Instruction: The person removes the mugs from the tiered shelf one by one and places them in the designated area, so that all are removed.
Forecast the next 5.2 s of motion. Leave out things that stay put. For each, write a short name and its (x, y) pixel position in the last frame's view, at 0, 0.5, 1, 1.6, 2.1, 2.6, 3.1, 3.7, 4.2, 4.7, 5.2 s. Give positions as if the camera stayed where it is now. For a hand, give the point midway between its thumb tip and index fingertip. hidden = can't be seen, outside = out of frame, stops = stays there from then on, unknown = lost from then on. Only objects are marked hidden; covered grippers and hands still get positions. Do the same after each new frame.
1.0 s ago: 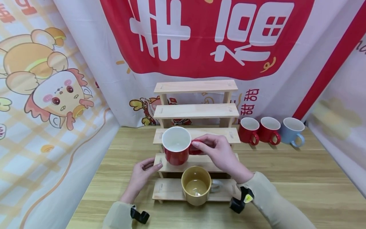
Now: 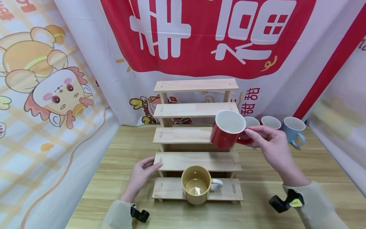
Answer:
red mug with white inside: (228, 130) (256, 122) (280, 123) (272, 143) (259, 151) (257, 153) stops
right hand: (242, 130) (271, 125) (294, 127) (284, 146) (269, 152) (264, 157) (269, 154) (237, 154) (213, 179) (209, 180) (210, 180)

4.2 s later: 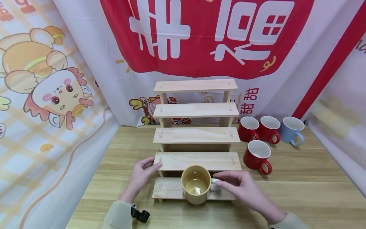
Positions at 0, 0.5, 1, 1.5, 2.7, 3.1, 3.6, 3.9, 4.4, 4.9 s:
yellow mug with white handle: (196, 184) (196, 185) (196, 185) (196, 185) (247, 151) (277, 133) (295, 126) (298, 135) (285, 150) (282, 151)
right hand: (213, 179) (209, 180) (210, 180) (210, 181) (264, 153) (296, 139) (311, 133) (311, 141) (295, 155) (289, 157)

